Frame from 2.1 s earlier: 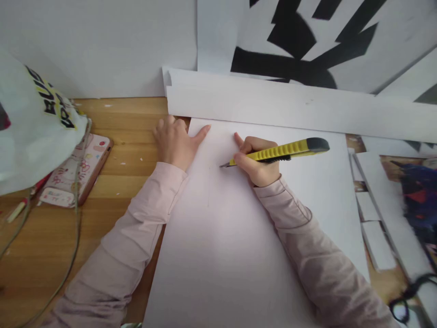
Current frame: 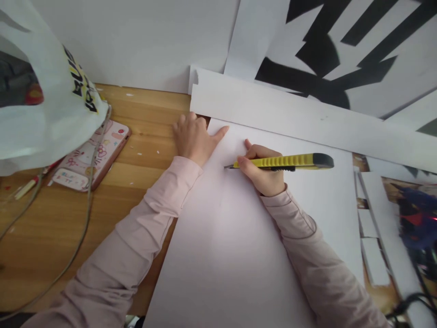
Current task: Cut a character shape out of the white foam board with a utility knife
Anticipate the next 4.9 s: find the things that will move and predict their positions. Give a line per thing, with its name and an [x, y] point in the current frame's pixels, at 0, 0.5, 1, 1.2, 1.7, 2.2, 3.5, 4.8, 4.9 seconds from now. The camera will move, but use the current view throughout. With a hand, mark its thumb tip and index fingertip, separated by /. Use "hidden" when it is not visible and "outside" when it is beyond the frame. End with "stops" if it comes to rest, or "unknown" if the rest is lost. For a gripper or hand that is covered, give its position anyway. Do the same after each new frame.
yellow and black utility knife: [283, 162] [282, 153] [291, 146] [290, 146] [294, 145] [299, 140] [274, 198] [252, 212] [259, 218]
right hand: [238, 158]/[251, 170] [237, 158]/[254, 166] [243, 157]/[259, 164] [244, 157]/[261, 165] [246, 153]/[264, 162] [304, 120]/[264, 130] [235, 166]/[244, 172] [226, 176]/[233, 183] [231, 173]/[238, 181]

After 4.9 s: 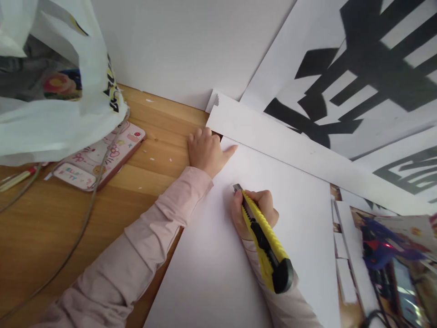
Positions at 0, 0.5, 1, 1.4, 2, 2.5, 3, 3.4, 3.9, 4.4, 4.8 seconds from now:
yellow and black utility knife: [264, 235] [255, 228] [261, 225] [261, 229] [271, 231] [292, 236] [290, 231] [290, 233] [289, 233] stops
right hand: [239, 190]/[245, 197] [235, 190]/[240, 197] [236, 188]/[244, 198] [236, 191]/[242, 200] [240, 190]/[244, 197] [260, 191]/[260, 194] [256, 190]/[257, 194] stops

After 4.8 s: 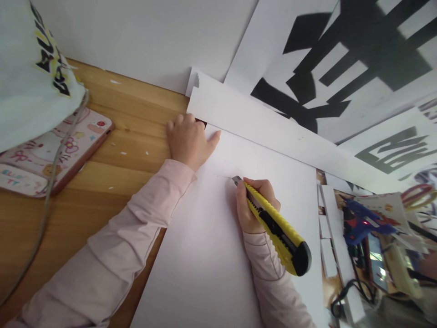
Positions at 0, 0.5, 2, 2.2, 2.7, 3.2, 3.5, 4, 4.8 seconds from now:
yellow and black utility knife: [274, 225] [272, 226] [262, 227] [262, 229] [264, 232] [266, 235] [267, 240] [268, 245] [272, 256]
right hand: [242, 181]/[242, 184] [241, 181]/[242, 186] [237, 186]/[240, 190] [236, 187]/[240, 190] [236, 190]/[240, 193] [236, 191]/[241, 194] [236, 194]/[239, 197] [236, 196]/[238, 202] [237, 204]/[239, 205]

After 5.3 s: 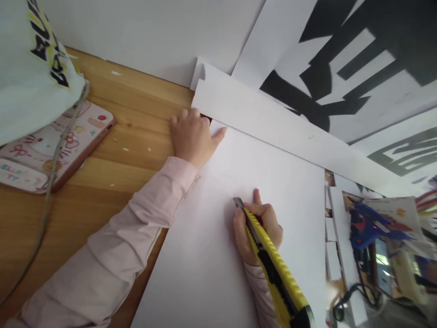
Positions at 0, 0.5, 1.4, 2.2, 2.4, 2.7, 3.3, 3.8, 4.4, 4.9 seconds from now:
yellow and black utility knife: [274, 268] [278, 263] [286, 254] [275, 230] [268, 230] [271, 233] [272, 232] [272, 234] [273, 231] [269, 228]

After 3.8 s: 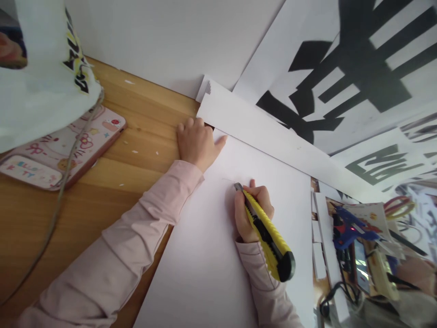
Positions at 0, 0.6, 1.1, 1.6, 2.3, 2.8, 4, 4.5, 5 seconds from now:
yellow and black utility knife: [267, 231] [268, 229] [264, 227] [269, 228] [272, 236] [274, 257] [279, 267] [281, 236] [276, 226]
right hand: [238, 193]/[242, 195] [239, 189]/[243, 191] [239, 190]/[241, 194] [236, 193]/[241, 195] [237, 197]/[243, 203] [237, 208]/[240, 213] [235, 216]/[238, 220] [249, 195]/[253, 199] [243, 189]/[247, 192]

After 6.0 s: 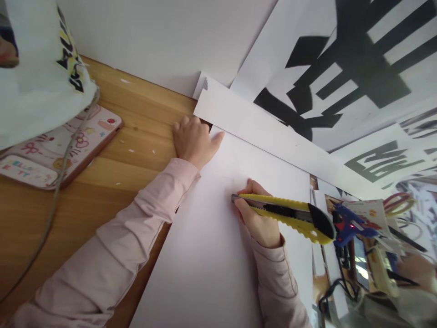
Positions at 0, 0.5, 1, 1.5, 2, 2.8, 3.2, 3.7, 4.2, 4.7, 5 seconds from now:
yellow and black utility knife: [285, 211] [289, 222] [332, 229] [251, 236] [226, 229] [242, 223] [258, 220] [261, 214] [262, 214] [261, 218] [257, 220]
left hand: [222, 132]/[209, 140] [222, 133]/[208, 142] [223, 133]/[209, 143] [223, 134]/[209, 144] [222, 134]/[207, 143] [229, 189]/[219, 161] [230, 194]/[220, 161] [236, 198]/[226, 178] stops
right hand: [237, 199]/[244, 204] [236, 206]/[246, 212] [253, 204]/[260, 213] [245, 202]/[251, 183] [228, 204]/[218, 196] [245, 194]/[240, 184] [256, 189]/[250, 181] [266, 185]/[253, 176] [265, 187]/[252, 177] [257, 187]/[248, 178] [250, 188]/[245, 178]

